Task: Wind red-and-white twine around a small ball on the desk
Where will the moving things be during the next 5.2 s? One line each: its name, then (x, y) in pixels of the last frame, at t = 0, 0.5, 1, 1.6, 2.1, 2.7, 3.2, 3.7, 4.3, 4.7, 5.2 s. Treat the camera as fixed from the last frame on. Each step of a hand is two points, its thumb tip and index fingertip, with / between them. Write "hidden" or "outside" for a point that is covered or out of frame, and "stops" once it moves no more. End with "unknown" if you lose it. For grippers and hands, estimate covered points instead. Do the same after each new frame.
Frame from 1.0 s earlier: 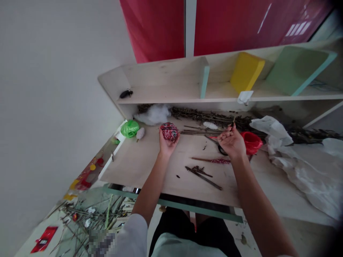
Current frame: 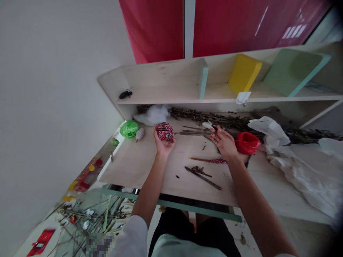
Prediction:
red-and-white twine ball: (165, 132) (168, 131) (174, 132) (176, 131) (179, 132) (179, 133) (187, 136) (188, 139) (192, 142) (195, 144) (197, 145)
short stick wound with black thread: (214, 127) (210, 129) (211, 129) (203, 135) (198, 153) (207, 148) (207, 147) (207, 146) (204, 150) hidden hidden
left hand: (154, 130)/(169, 129) (157, 129)/(171, 131) (168, 128)/(174, 127) (167, 128)/(177, 128) (173, 129)/(175, 125) (175, 130)/(176, 127) (195, 144)/(184, 128) (195, 146)/(185, 129) (198, 151)/(194, 133) (199, 148)/(197, 135) (196, 141)/(199, 139)
right hand: (216, 129)/(217, 128) (213, 130)/(214, 129) (214, 130)/(215, 129) (205, 134)/(205, 138) (192, 146)/(191, 143) (202, 140)/(202, 143) (200, 141)/(198, 143) (200, 140)/(197, 140) (197, 143)/(194, 145) (199, 138)/(200, 139) (199, 139)/(201, 135)

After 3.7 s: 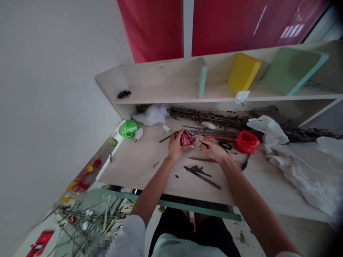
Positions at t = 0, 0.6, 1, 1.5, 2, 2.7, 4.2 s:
red-and-white twine ball: (187, 138) (191, 142) (195, 144) (196, 145) (193, 146) stops
short stick wound with black thread: (206, 146) (203, 149) hidden hidden hidden (183, 130) (192, 134)
black-handled scissors: (222, 146) (222, 146) (222, 146) (222, 146) (221, 146) (219, 146) (217, 163)
left hand: (194, 145)/(184, 129) (197, 151)/(194, 133) (198, 147)/(197, 134) (195, 141)/(198, 139) (188, 136)/(192, 132) (183, 132)/(191, 129) (187, 124)/(194, 128)
right hand: (199, 140)/(196, 140) (196, 143)/(193, 145) (199, 138)/(200, 139) (198, 138)/(201, 135) (212, 135)/(214, 134) (222, 150)/(221, 143) (213, 168)/(211, 155)

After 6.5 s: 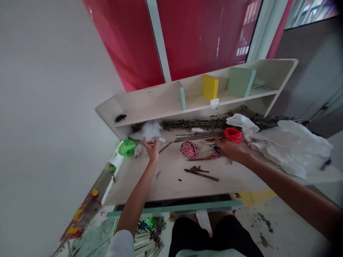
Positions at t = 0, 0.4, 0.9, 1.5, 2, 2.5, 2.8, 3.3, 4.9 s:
white plastic bag: (293, 146) (293, 146) (293, 146) (293, 146) (293, 146) (293, 146) (293, 146) (282, 147) hidden
right hand: (219, 148)/(215, 143) (217, 148)/(211, 144) (192, 152)/(194, 148) (191, 149)/(194, 151) (192, 146)/(194, 148) (191, 143)/(193, 145) (196, 141)/(198, 142) (287, 126)/(304, 129) unknown

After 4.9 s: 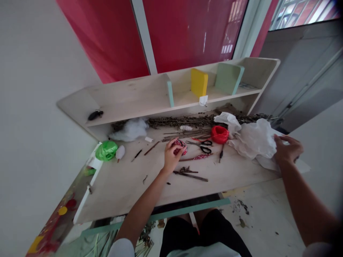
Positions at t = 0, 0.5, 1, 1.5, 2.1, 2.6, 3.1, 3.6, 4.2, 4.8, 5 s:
left hand: (185, 148)/(183, 149) (186, 148)/(184, 150) (184, 141)/(183, 144) (176, 141)/(180, 146) (179, 145)/(183, 143) (181, 147)/(185, 145) (180, 147)/(184, 145) (181, 147)/(185, 146) stops

